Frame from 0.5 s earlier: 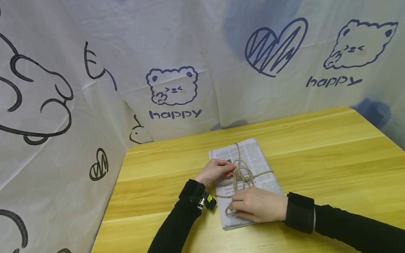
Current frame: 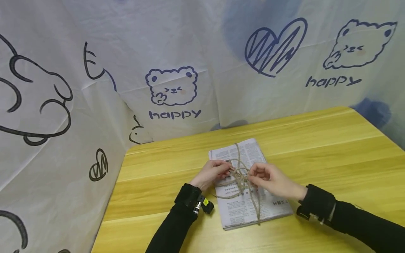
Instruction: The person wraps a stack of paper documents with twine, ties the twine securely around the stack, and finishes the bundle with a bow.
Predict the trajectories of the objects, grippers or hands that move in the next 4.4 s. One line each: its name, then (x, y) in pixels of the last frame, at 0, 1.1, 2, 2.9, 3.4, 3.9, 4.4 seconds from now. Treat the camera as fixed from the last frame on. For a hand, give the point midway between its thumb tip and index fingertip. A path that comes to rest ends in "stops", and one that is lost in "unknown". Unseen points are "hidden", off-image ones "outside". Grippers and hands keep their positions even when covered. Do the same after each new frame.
left hand: (229, 165) (225, 163) (222, 164) (217, 171) (227, 168) (231, 175) (227, 176)

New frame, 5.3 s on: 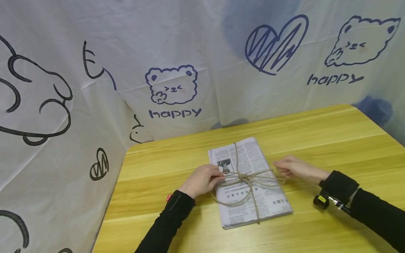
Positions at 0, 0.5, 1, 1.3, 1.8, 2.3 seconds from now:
right hand: (273, 166) (273, 163) (275, 165) (276, 167) (275, 165) (268, 148)

